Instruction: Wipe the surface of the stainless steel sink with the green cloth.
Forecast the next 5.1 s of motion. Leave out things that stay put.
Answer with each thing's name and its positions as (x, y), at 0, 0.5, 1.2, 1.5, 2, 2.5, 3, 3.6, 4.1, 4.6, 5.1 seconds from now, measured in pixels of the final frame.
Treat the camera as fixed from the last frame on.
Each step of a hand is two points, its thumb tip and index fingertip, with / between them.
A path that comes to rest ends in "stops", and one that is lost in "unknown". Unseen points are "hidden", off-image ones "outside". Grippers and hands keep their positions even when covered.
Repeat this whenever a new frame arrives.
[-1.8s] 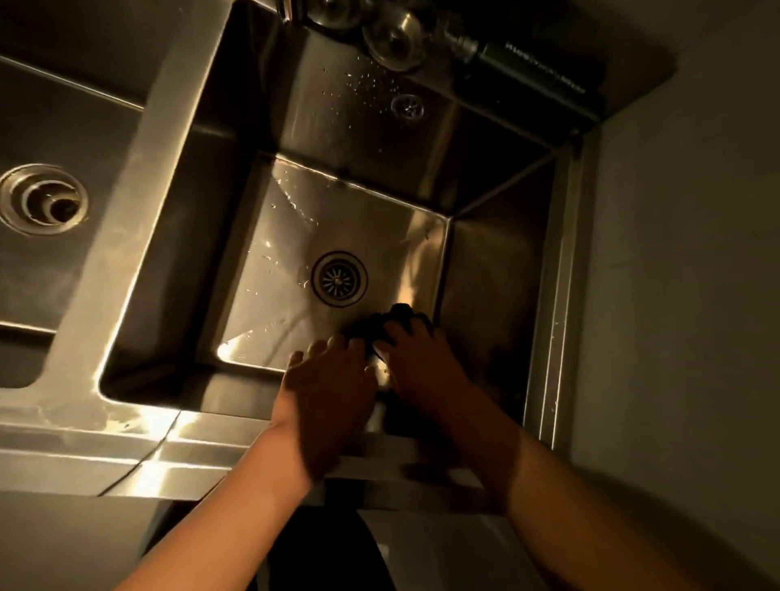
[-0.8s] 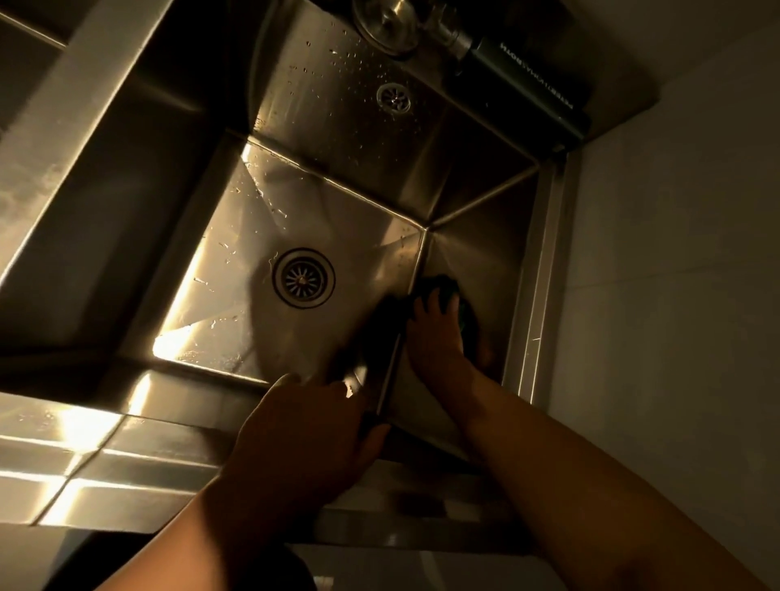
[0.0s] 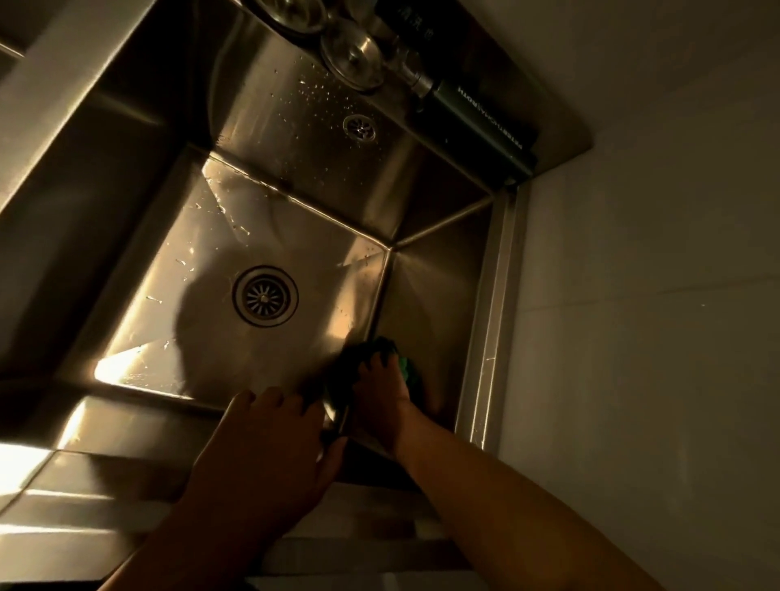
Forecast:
green cloth: (384, 366) (425, 265) (385, 344) (375, 325) (284, 154) (267, 100) (368, 186) (294, 103) (247, 136) (382, 218) (405, 193)
left hand: (338, 441)/(301, 441) (342, 441)/(303, 440) (341, 440)/(304, 440) (334, 391)/(318, 373) (192, 188)/(197, 158) (162, 175)/(151, 112) (166, 205)/(155, 132) (176, 206)/(161, 140) (175, 194)/(164, 131) (175, 215)/(162, 135) (180, 211)/(163, 147)
right hand: (354, 403)/(356, 368) (403, 299)/(409, 289) (369, 396)/(364, 365) (358, 362)/(353, 342) (290, 212)/(275, 188) (291, 153)/(269, 130) (384, 216)/(356, 199) (314, 152)/(286, 112) (258, 168)/(256, 165) (371, 235)/(360, 218) (412, 228)/(391, 210)

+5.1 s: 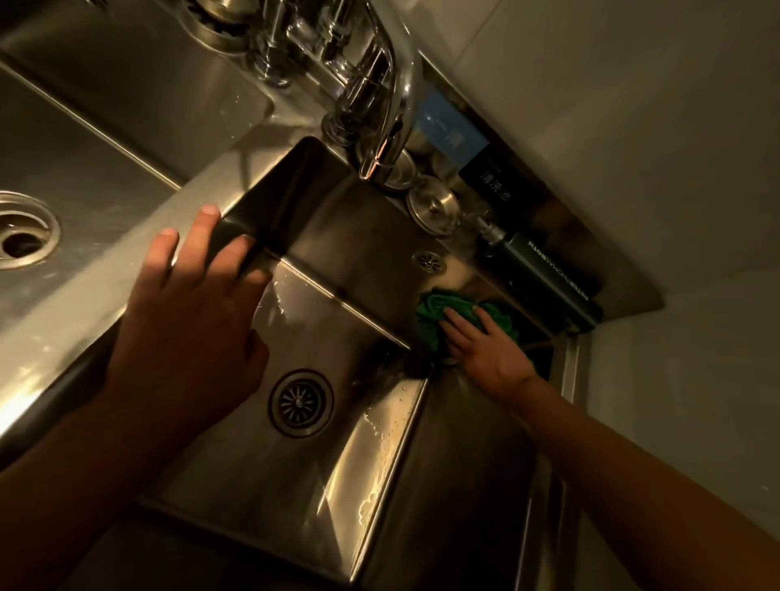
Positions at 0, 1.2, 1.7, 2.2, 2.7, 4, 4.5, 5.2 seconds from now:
green cloth: (459, 319) (293, 304) (290, 316) (212, 443) (295, 316) (229, 441) (359, 364) (260, 469)
left hand: (253, 335)/(253, 273) (234, 305)/(230, 197) (231, 303)/(228, 198) (229, 316)/(238, 193) (222, 312)/(232, 193) (224, 316)/(232, 194) (226, 314)/(234, 193) (220, 317)/(226, 195)
right hand: (463, 355)/(442, 332) (251, 328)/(284, 287) (224, 321)/(266, 289) (181, 498)/(182, 481) (286, 329)/(290, 290) (200, 432)/(186, 415) (361, 365)/(379, 338) (253, 509)/(243, 471)

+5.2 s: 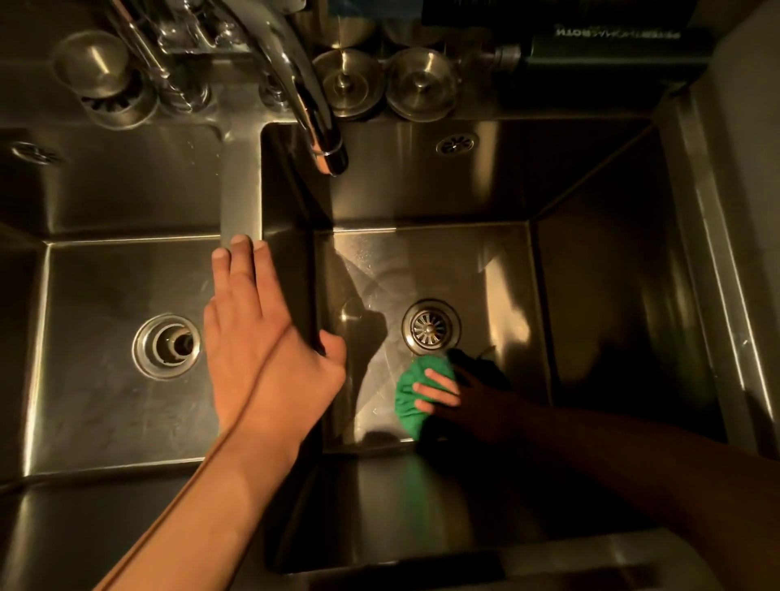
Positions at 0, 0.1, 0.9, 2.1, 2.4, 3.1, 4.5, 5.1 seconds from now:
green cloth: (433, 392) (408, 395) (381, 277) (388, 293) (390, 296) (504, 345) (433, 275) (511, 362)
right hand: (446, 419)/(422, 400) (415, 422)/(394, 408) (390, 266)/(382, 253) unknown

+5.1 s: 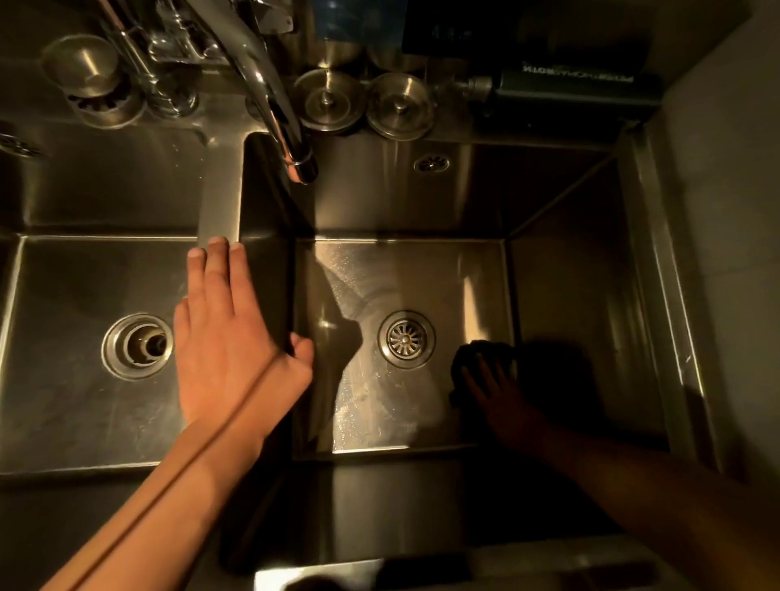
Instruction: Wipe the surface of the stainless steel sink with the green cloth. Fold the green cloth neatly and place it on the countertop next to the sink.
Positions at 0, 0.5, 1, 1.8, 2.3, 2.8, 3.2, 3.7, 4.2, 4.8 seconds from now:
green cloth: (483, 374) (414, 351) (339, 325) (482, 363) (472, 423) (523, 462) (543, 513) hidden hidden hidden

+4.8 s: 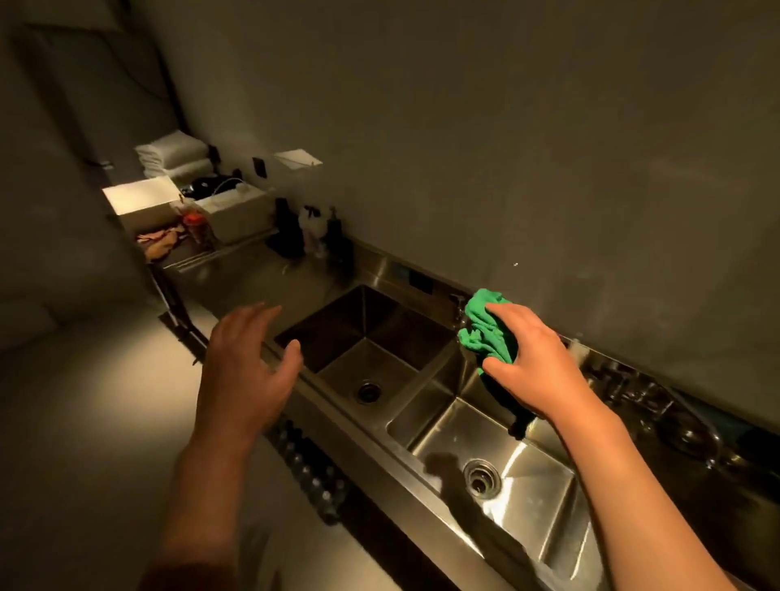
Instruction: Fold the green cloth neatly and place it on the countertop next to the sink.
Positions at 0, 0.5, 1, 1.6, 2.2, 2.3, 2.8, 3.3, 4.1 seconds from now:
green cloth: (490, 335) (363, 258) (328, 221) (276, 213) (228, 211) (228, 209) (254, 232) (260, 265) (258, 278)
left hand: (294, 341)/(279, 307) (164, 284)/(150, 255) (184, 234)/(171, 210) (148, 220)/(141, 202) (106, 202)/(107, 189) (110, 199)/(112, 188) (167, 208)/(175, 202) (214, 238)/(221, 232) (240, 273)/(253, 273)
right hand: (487, 360)/(490, 303) (360, 282)/(362, 232) (325, 238)/(330, 204) (272, 227)/(280, 201) (221, 218)/(237, 194) (221, 215)/(236, 191) (245, 234)/(263, 218) (250, 265)/(273, 258) (244, 292)/(260, 293)

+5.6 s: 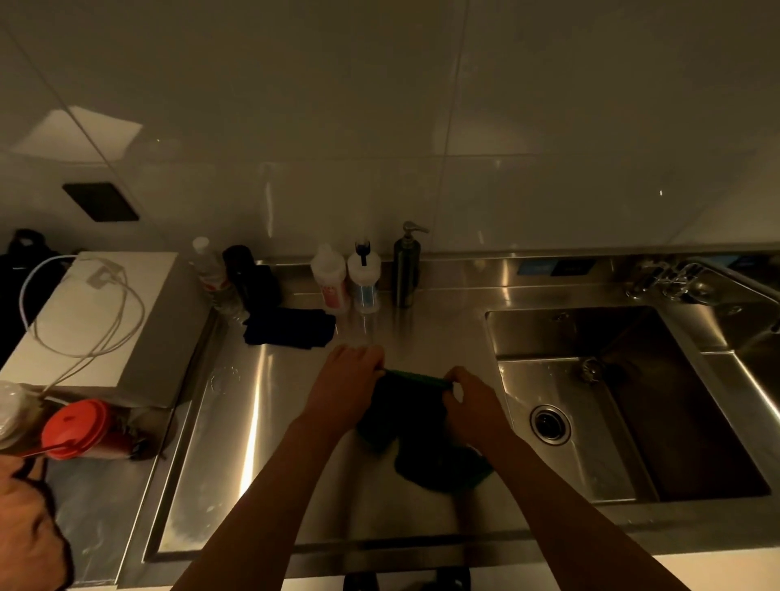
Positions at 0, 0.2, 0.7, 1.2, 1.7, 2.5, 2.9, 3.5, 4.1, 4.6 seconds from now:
green cloth: (420, 426) (422, 419) (424, 417) (424, 419) (428, 408) (435, 414) (441, 396) (422, 397) (424, 381) (421, 373)
left hand: (379, 369)/(376, 372) (380, 375)/(377, 376) (377, 358)/(385, 360) (399, 381)/(398, 358) (371, 389)/(366, 381) (410, 365)/(416, 351) (393, 382)/(403, 382) (331, 355)/(344, 360) (355, 333)/(363, 336) (361, 313)/(351, 298)
right hand: (444, 391)/(441, 385) (462, 365)/(452, 356) (459, 391)/(445, 370) (410, 358)/(404, 354) (463, 356)/(451, 349) (432, 371)/(427, 353) (448, 338)/(448, 319) (487, 366)/(486, 345) (474, 334)/(470, 324) (474, 318)/(482, 305)

